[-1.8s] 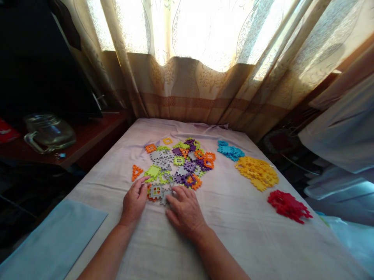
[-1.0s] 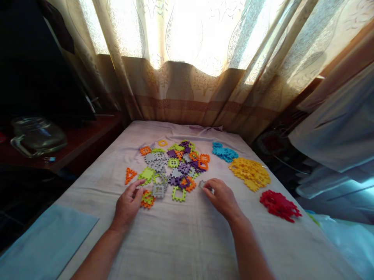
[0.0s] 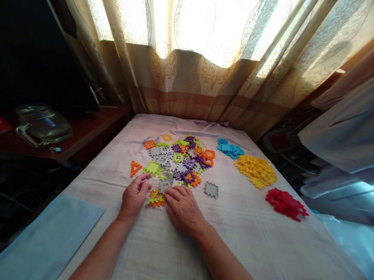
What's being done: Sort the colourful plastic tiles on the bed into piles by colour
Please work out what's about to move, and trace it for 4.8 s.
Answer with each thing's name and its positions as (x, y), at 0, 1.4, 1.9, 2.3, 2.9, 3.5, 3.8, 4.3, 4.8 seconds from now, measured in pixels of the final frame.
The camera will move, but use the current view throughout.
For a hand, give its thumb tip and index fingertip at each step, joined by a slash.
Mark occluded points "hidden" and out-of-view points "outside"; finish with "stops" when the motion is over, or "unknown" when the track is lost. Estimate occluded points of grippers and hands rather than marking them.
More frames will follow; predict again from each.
grey lattice tile: (165, 186) (167, 189) (205, 170) (211, 185) (212, 188) (219, 186) stops
right hand: (167, 204)/(161, 197) (168, 199)/(168, 198) (209, 175)/(207, 175) (215, 186)/(212, 187) (211, 189)/(207, 188) (169, 194)/(169, 187) (169, 193)/(169, 187) (167, 193)/(166, 187) (169, 186)/(167, 176)

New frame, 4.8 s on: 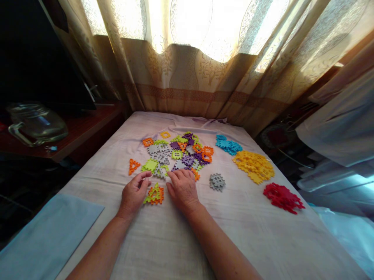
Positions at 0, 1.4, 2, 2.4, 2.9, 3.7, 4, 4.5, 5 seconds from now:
solid grey tile: (179, 164) (179, 164) (179, 164) (172, 167) (202, 165) (205, 166) (217, 176) (217, 176) hidden
grey square tile: hidden hidden hidden hidden hidden hidden hidden (190, 167) (199, 160)
purple lattice tile: hidden (178, 172) (159, 172) stops
right hand: (167, 183)/(166, 173) (190, 168)/(192, 159) (158, 191)/(155, 183) (172, 177)/(174, 163) (197, 167)/(197, 162) (201, 166)/(199, 161) (191, 169)/(189, 162) (189, 169)/(187, 163) (203, 161)/(198, 157)

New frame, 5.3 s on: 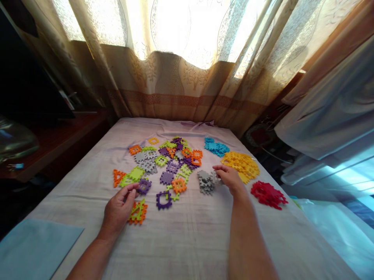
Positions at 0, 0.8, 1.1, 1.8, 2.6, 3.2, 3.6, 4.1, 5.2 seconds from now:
solid grey square tile: (179, 155) (178, 154) (178, 155) (212, 174) (203, 175) (203, 175) (203, 175) (203, 175) hidden
purple lattice tile: (143, 186) (138, 186) (135, 186) (139, 191) (151, 196) (151, 196) (151, 196) (153, 216) (157, 204)
orange lattice tile: (135, 149) (135, 149) (135, 149) (135, 149) (135, 149) (142, 161) (148, 170) (146, 178) (146, 178)
lime green square frame tile: (172, 192) (172, 192) (172, 192) (172, 192) (172, 192) (172, 193) (178, 203) (177, 210) hidden
orange triangle tile: (118, 177) (118, 177) (118, 177) (118, 177) (118, 177) (118, 177) (122, 181) (128, 187) (129, 184)
left hand: (135, 190)/(137, 186) (134, 190)/(137, 186) (134, 190)/(138, 186) (134, 189)/(137, 185) (141, 172)/(140, 164) (154, 153)/(153, 149) (154, 175)/(157, 167) (151, 224)/(151, 193) (125, 194)/(131, 188)
right hand: (217, 171)/(212, 168) (180, 162)/(179, 160) (179, 158)/(181, 158) (220, 171)/(216, 175) (187, 194)/(180, 192) (186, 192)/(181, 193) (186, 192)/(181, 193) (182, 196)/(176, 194) (155, 190)/(158, 178)

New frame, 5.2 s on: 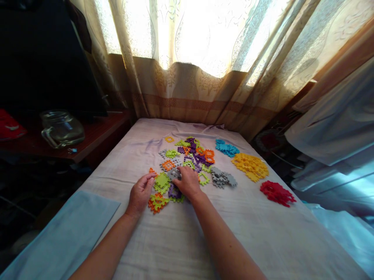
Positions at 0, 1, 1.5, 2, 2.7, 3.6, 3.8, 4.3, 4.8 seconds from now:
grey lattice tile: (175, 173) (181, 172) (191, 163) (224, 173) (220, 175) hidden hidden hidden hidden
grey toothed tile: hidden hidden (179, 178) (179, 178) (179, 178) (180, 180) (193, 171) (221, 174) (221, 175)
left hand: (152, 178)/(155, 175) (164, 186)/(164, 178) (165, 187)/(165, 178) (165, 186)/(161, 177) (155, 180)/(154, 173) (168, 195)/(170, 195) stops
right hand: (174, 179)/(176, 169) (178, 174)/(178, 171) (196, 167)/(195, 166) (229, 170)/(227, 171) (186, 178)/(182, 176) (179, 182)/(177, 180) (192, 173)/(190, 172) (226, 173)/(225, 174) (191, 172)/(187, 171)

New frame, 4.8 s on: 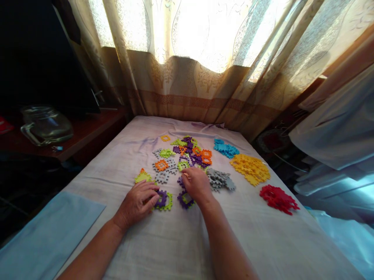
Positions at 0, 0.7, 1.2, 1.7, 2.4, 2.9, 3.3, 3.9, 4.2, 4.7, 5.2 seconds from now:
grey openwork tile: (162, 177) (166, 179) (206, 164) (216, 174) (216, 176) hidden hidden hidden hidden hidden hidden
grey lattice tile: (172, 167) (172, 167) (172, 167) (172, 167) (172, 165) (202, 172) (218, 177) hidden hidden hidden hidden
orange lattice tile: (161, 165) (161, 165) (161, 165) (161, 165) (161, 165) (161, 165) (161, 165) (162, 166) (165, 174) (151, 182) (151, 182)
left hand: (157, 197)/(160, 196) (157, 197)/(160, 199) (157, 197)/(159, 198) (157, 196)/(158, 198) (157, 195)/(159, 198) (157, 195)/(159, 198) (157, 195)/(158, 197) (163, 179)/(162, 167) (166, 187)/(166, 179) (137, 176)/(141, 178) (144, 180)/(147, 174)
right hand: (184, 175)/(180, 173) (168, 187)/(167, 184) (206, 170)/(206, 168) (218, 172)/(218, 171) (173, 177)/(173, 173) (198, 176)/(197, 175) (230, 187)/(224, 186) (212, 181)/(207, 180) (205, 182)/(200, 182) (175, 174)/(171, 168) (167, 169)/(168, 162)

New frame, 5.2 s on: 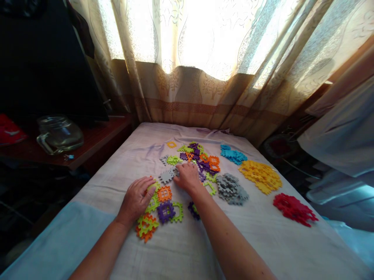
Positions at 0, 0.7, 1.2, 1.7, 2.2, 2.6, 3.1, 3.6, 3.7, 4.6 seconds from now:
grey openwork tile: (174, 173) (167, 183) (167, 185) (193, 176) (230, 182) (232, 184) hidden hidden hidden hidden
solid grey gear-shaped tile: (167, 177) (165, 183) (160, 193) (159, 189) (161, 187) (161, 188) (164, 191) (194, 185) (219, 188) hidden
left hand: (154, 188)/(156, 182) (159, 195)/(160, 181) (159, 192)/(156, 186) (157, 190)/(154, 184) (159, 194)/(157, 180) (157, 193)/(157, 180) (158, 193)/(160, 184) (164, 195)/(165, 184) (161, 192)/(162, 184) (163, 166)/(160, 156)
right hand: (176, 176)/(176, 169) (169, 190)/(169, 180) (170, 193)/(168, 183) (193, 183)/(192, 176) (230, 184)/(231, 180) (200, 182)/(197, 179) (173, 193)/(171, 180) (200, 184)/(198, 189) (221, 184)/(218, 188) (224, 182)/(219, 179)

